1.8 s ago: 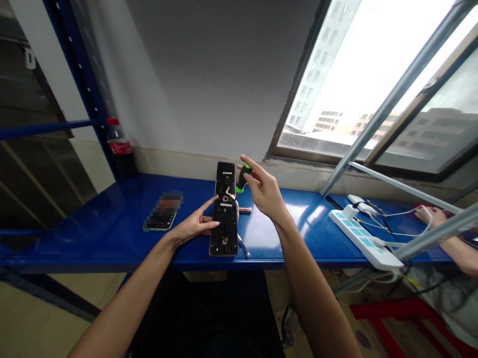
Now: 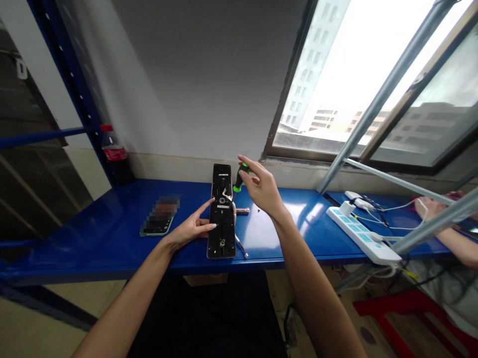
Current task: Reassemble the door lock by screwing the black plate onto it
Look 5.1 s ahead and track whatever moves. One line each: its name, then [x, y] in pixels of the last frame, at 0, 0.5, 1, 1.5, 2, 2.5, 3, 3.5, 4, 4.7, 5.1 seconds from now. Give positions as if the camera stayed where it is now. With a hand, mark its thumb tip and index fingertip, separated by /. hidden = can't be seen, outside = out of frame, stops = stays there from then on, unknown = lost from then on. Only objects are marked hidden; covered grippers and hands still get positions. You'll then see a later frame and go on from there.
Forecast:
green and black screwdriver: [239, 182] [237, 184] [235, 184] [237, 183] [236, 185] [247, 183] [271, 188] [277, 191] [247, 203] [244, 209] [246, 207]
left hand: [217, 225]/[213, 200] [216, 225]/[212, 200] [217, 225]/[213, 200] [216, 225]/[212, 200] [217, 225]/[213, 200] [218, 225]/[212, 199] [217, 217]/[208, 192] [237, 208]/[233, 186] [230, 214]/[216, 180] stops
right hand: [241, 174]/[237, 157] [240, 176]/[233, 158] [238, 176]/[230, 157] [240, 179]/[235, 159] [238, 184]/[231, 168] [243, 182]/[244, 169] [272, 182]/[283, 174] [269, 190]/[271, 188] [241, 206]/[243, 202] [235, 214]/[242, 214] [240, 213]/[243, 208]

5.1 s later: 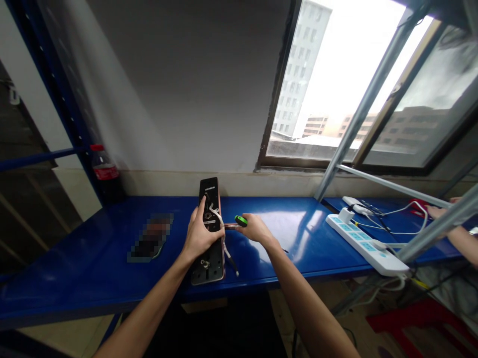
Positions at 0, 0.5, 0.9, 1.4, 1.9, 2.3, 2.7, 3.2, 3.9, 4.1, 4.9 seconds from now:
green and black screwdriver: [242, 221] [244, 212] [268, 199] [288, 196] [272, 202] [273, 202] [280, 208] [287, 208] [295, 207] [300, 207] [269, 198]
left hand: [222, 229]/[205, 196] [221, 229]/[209, 198] [228, 232]/[217, 199] [237, 226]/[231, 200] [251, 238]/[254, 233] [253, 234]/[256, 229] [253, 229]/[261, 226] [261, 226]/[261, 226] [262, 220]/[263, 221] [263, 219]/[262, 220] [240, 225]/[236, 226]
right hand: [236, 227]/[239, 221] [238, 215]/[240, 210] [259, 193]/[263, 189] [284, 188]/[294, 186] [267, 200]/[273, 193] [268, 199]/[273, 193] [276, 203]/[282, 199] [286, 202]/[294, 199] [296, 202]/[305, 200] [302, 201]/[311, 199] [264, 196]/[282, 177]

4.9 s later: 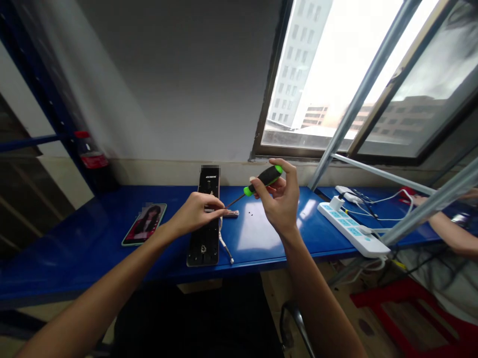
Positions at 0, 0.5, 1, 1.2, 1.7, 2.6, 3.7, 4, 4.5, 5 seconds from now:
green and black screwdriver: [257, 184] [244, 191] [220, 196] [214, 194] [226, 193] [228, 207] [217, 230] [209, 231] [213, 233] [217, 232]
left hand: [230, 212]/[227, 213] [194, 231]/[200, 225] [193, 237]/[200, 228] [195, 238]/[201, 228] [196, 236]/[199, 231] [196, 240]/[201, 232] [214, 261]/[213, 228] [214, 260]/[213, 229] [213, 260]/[212, 232] [207, 253]/[207, 229]
right hand: [252, 182]/[270, 163] [237, 187]/[253, 171] [213, 195]/[222, 176] [204, 193]/[213, 174] [220, 185]/[232, 174] [221, 205]/[228, 185] [209, 232]/[207, 211] [219, 224]/[202, 209] [219, 225]/[209, 207] [216, 224]/[212, 208]

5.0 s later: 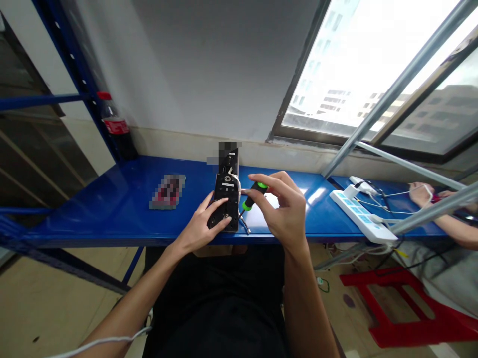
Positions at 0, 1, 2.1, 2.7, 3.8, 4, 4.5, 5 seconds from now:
right hand: [251, 190]/[249, 175] [260, 192]/[252, 173] [248, 191]/[243, 174] [247, 194]/[246, 177] [256, 193]/[251, 174] [250, 198]/[246, 177] [250, 197]/[245, 178] [251, 201]/[243, 182]

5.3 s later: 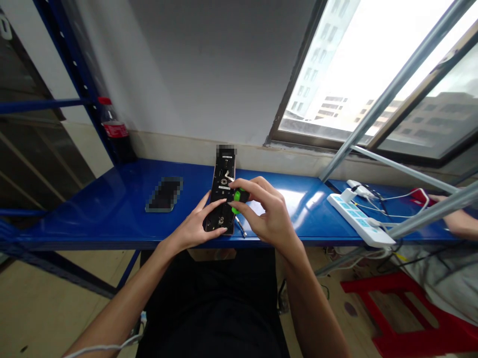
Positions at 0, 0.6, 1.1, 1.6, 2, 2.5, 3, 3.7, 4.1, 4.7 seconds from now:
green and black screwdriver: [238, 202] [285, 197] [293, 189] [291, 186] [276, 182] [264, 181] [240, 188] [214, 201] [209, 202] [202, 196]
left hand: [225, 230]/[223, 200] [228, 211]/[229, 187] [255, 199]/[258, 197] [245, 195]/[251, 190] [227, 204]/[232, 198] [222, 206]/[223, 206] [208, 212]/[211, 206] [204, 223]/[207, 217] [204, 223]/[205, 216] [205, 227]/[210, 219]
right hand: [236, 201]/[229, 186] [280, 196]/[305, 180] [290, 185]/[301, 180] [287, 184]/[306, 176] [274, 178]/[299, 166] [259, 181]/[283, 163] [234, 191]/[250, 167] [204, 206]/[204, 181] [206, 199]/[200, 182] [211, 192]/[193, 173]

